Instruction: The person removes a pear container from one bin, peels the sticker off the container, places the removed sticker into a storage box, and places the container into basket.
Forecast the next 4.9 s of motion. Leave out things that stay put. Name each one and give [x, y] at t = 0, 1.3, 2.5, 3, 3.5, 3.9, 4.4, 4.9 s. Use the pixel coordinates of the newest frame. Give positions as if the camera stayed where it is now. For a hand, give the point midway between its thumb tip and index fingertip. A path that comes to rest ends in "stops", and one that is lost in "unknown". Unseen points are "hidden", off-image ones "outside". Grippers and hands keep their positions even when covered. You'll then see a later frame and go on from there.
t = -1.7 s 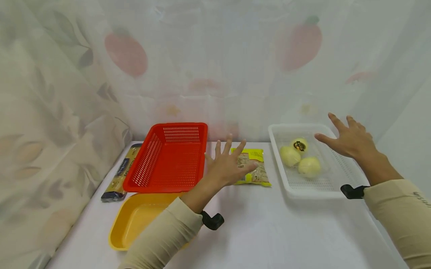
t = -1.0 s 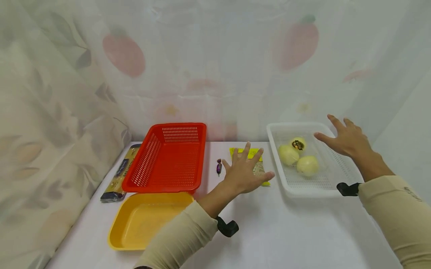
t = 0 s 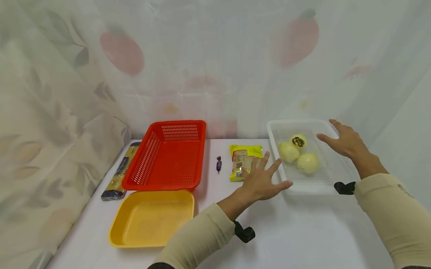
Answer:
clear plastic pear container: [300, 152] [300, 152] [300, 152] [300, 152] [301, 151] [306, 149] [310, 144] [312, 143]
round black and yellow sticker: [298, 141] [298, 141] [298, 141] [298, 141] [298, 141] [302, 139] [308, 133] [311, 132]
left hand: [282, 170] [291, 178] stops
right hand: [323, 127] [318, 132] [312, 148] [312, 147] [313, 145] [319, 143] [326, 139] [329, 139]

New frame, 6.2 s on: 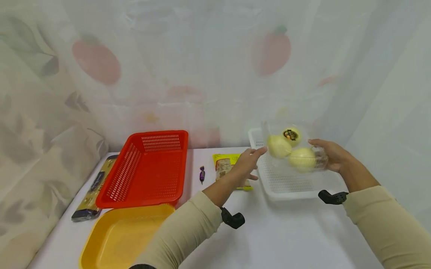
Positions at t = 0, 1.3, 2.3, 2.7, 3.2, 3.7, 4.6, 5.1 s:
clear plastic pear container: [292, 147] [269, 157] [247, 178] [242, 189] [238, 199] [233, 206] [231, 211] [229, 213]
round black and yellow sticker: [290, 135] [264, 144] [244, 166] [239, 177] [236, 187] [231, 194] [228, 199] [227, 201]
left hand: [259, 150] [240, 152] [219, 177] [214, 186] [210, 197] [207, 204] [204, 209] [203, 211]
right hand: [308, 142] [282, 152] [266, 180] [261, 192] [256, 202] [252, 209] [248, 213] [246, 215]

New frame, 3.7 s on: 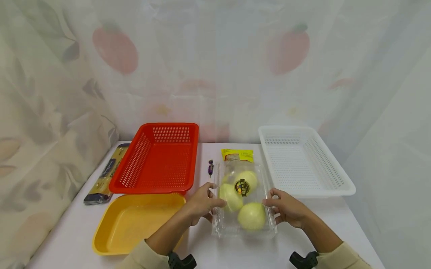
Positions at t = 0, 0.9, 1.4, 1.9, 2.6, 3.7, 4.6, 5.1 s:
clear plastic pear container: [243, 199] [240, 204] [238, 206] stops
round black and yellow sticker: [242, 188] [238, 193] [237, 194] stops
left hand: [218, 195] [214, 200] [213, 203] stops
right hand: [262, 203] [257, 207] [255, 208] [256, 208] [263, 200] [243, 184] [233, 185] [230, 190]

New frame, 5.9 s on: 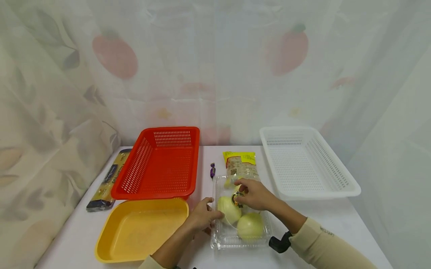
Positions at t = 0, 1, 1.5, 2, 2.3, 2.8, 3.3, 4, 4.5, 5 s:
left hand: [214, 208] [215, 209] [214, 209] [214, 209] [214, 209] [214, 209] [215, 209] [212, 210] [205, 209] [199, 206]
right hand: [229, 193] [231, 192] [233, 192] [236, 195] [238, 196] [242, 199] [241, 203] stops

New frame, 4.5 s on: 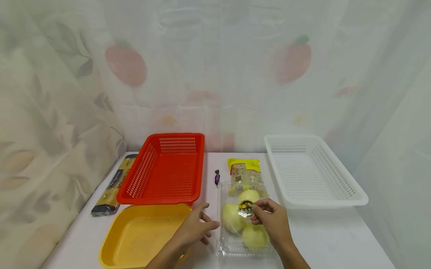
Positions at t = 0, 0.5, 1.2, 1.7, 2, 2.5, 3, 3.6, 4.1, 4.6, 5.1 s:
left hand: [209, 214] [203, 212] [191, 212] [180, 213] [172, 213] [157, 213] [138, 213] [128, 219] [120, 222] [116, 224] [111, 227]

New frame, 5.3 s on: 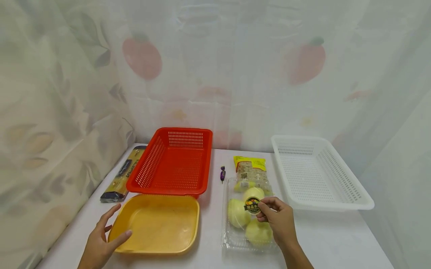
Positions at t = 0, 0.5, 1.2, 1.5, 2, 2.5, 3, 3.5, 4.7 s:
round black and yellow sticker: [253, 205] [253, 205] [253, 205] [255, 206] [256, 201] [251, 196] [237, 194] [225, 192] [190, 194]
left hand: [121, 214] [121, 221] [123, 227] stops
right hand: [255, 204] [255, 204] [255, 204] [257, 204] [259, 200] [253, 196] [239, 192] [227, 191] [193, 192]

